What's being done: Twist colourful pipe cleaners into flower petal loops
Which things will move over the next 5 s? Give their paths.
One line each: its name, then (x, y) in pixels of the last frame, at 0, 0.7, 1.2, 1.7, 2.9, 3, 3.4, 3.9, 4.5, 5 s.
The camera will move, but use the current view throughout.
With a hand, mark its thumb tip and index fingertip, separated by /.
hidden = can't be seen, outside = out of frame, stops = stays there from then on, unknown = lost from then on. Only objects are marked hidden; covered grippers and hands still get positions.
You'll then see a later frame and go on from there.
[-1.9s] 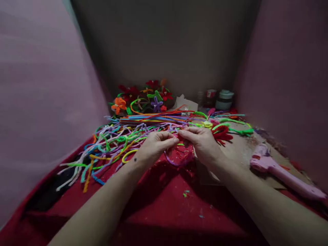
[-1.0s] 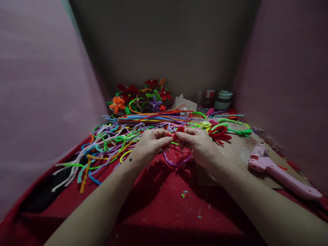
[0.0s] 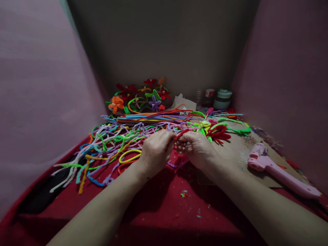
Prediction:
left hand: (174, 141)/(177, 141) (175, 140)/(174, 143) (174, 141)/(172, 144) (174, 137)/(173, 136) (174, 141)/(173, 143) (174, 139)/(176, 139) (173, 139)/(176, 142) (173, 139)/(174, 144) (175, 140)/(171, 144) (175, 139)/(170, 146)
right hand: (180, 140)/(180, 140) (176, 138)/(175, 138) (175, 139)/(174, 139) (175, 138)/(176, 142) (178, 137)/(183, 140) (178, 137)/(182, 140) (174, 134)/(175, 142) (178, 126)/(178, 141) (177, 128)/(181, 143) (176, 130)/(175, 135)

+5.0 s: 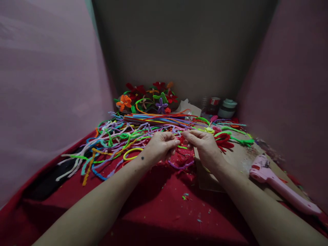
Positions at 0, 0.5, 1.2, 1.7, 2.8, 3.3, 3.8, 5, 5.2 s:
short folded red pipe cleaner: (182, 139) (185, 136) (188, 136) (184, 133) (186, 137) (166, 193) hidden hidden hidden
left hand: (181, 142)/(176, 148) (182, 142)/(180, 147) (183, 147)/(182, 149) (179, 140)/(176, 146) (181, 143)/(178, 147) (155, 189)/(157, 195) (60, 239)/(79, 226) (149, 143)/(156, 138) (120, 130)/(125, 130)
right hand: (183, 133)/(182, 138) (182, 136)/(182, 143) (182, 138)/(184, 143) (193, 126)/(190, 129) (189, 131)/(189, 134) (189, 133)/(185, 134) (184, 137)/(183, 140) (179, 144)/(181, 147) (179, 143)/(181, 148)

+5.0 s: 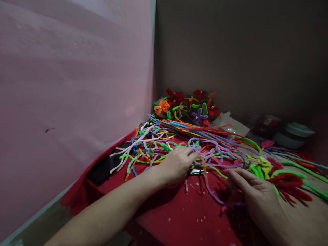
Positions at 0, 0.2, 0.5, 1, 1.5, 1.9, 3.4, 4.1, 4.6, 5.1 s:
pale pink pipe cleaner: hidden hidden (121, 141) (151, 117) (147, 129) (147, 129) (159, 132) (162, 135) (165, 129) (162, 129)
left hand: (190, 158)/(197, 154) (161, 136)/(164, 137) (144, 141)/(145, 144) (148, 125)/(148, 123) (145, 136)/(149, 136) (142, 137)/(144, 139) (152, 127)/(152, 126) (155, 149)/(158, 136) (157, 142)/(159, 144) (156, 143)/(158, 140)
right hand: (228, 172)/(227, 175) (229, 171)/(228, 175) (229, 171)/(227, 177) (229, 171)/(227, 175) (228, 170)/(227, 177) (228, 170)/(227, 176) (158, 139)/(157, 140) (157, 146)/(155, 144) (167, 140)/(171, 141) (190, 136)/(194, 136)

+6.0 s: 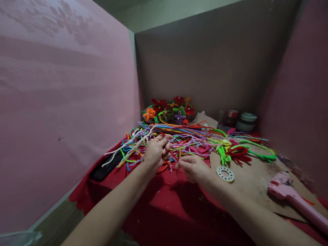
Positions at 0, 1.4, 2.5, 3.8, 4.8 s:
long red pipe cleaner: hidden (192, 116) (206, 142) (211, 147) (217, 134)
left hand: (172, 135)/(172, 137) (182, 123)/(180, 123) (200, 148)/(201, 153) (233, 141)/(230, 144) (217, 142)/(216, 137)
right hand: (176, 162)/(176, 168) (194, 152)/(189, 156) (211, 138)/(203, 138) (209, 147)/(204, 151) (223, 132)/(217, 132)

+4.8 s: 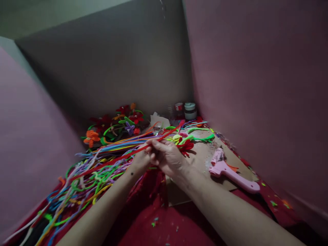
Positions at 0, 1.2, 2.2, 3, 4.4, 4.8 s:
long red pipe cleaner: (146, 147) (145, 164) (142, 152) (133, 153) (132, 154) (130, 157)
left hand: (160, 149)/(160, 143) (143, 159)/(144, 164) (144, 167)/(147, 169) (140, 161)/(141, 163) (141, 162)/(141, 168) (137, 158)/(132, 166)
right hand: (152, 141)/(148, 144) (146, 159)/(147, 166) (145, 177)/(144, 181) (139, 167)/(138, 176) (137, 172)/(142, 174) (140, 173)/(140, 174)

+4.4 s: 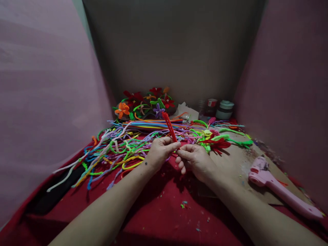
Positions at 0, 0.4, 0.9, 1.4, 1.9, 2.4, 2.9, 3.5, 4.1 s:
long red pipe cleaner: (172, 133) (168, 135) (172, 131) (173, 136) (174, 137) (175, 136) (178, 138) (173, 145) (175, 141)
left hand: (181, 143)/(178, 149) (176, 138)/(168, 144) (179, 142)/(176, 145) (180, 144)/(178, 144) (181, 144)/(177, 145) (181, 145)/(178, 147) (181, 145)/(183, 146) (179, 152)/(172, 156) (180, 147)/(181, 149)
right hand: (176, 150)/(178, 154) (174, 153)/(173, 154) (178, 153)/(179, 152) (179, 149)/(178, 149) (179, 150)/(180, 152) (181, 150)/(181, 152) (182, 149)/(183, 151) (179, 154)/(177, 159) (181, 149)/(183, 155)

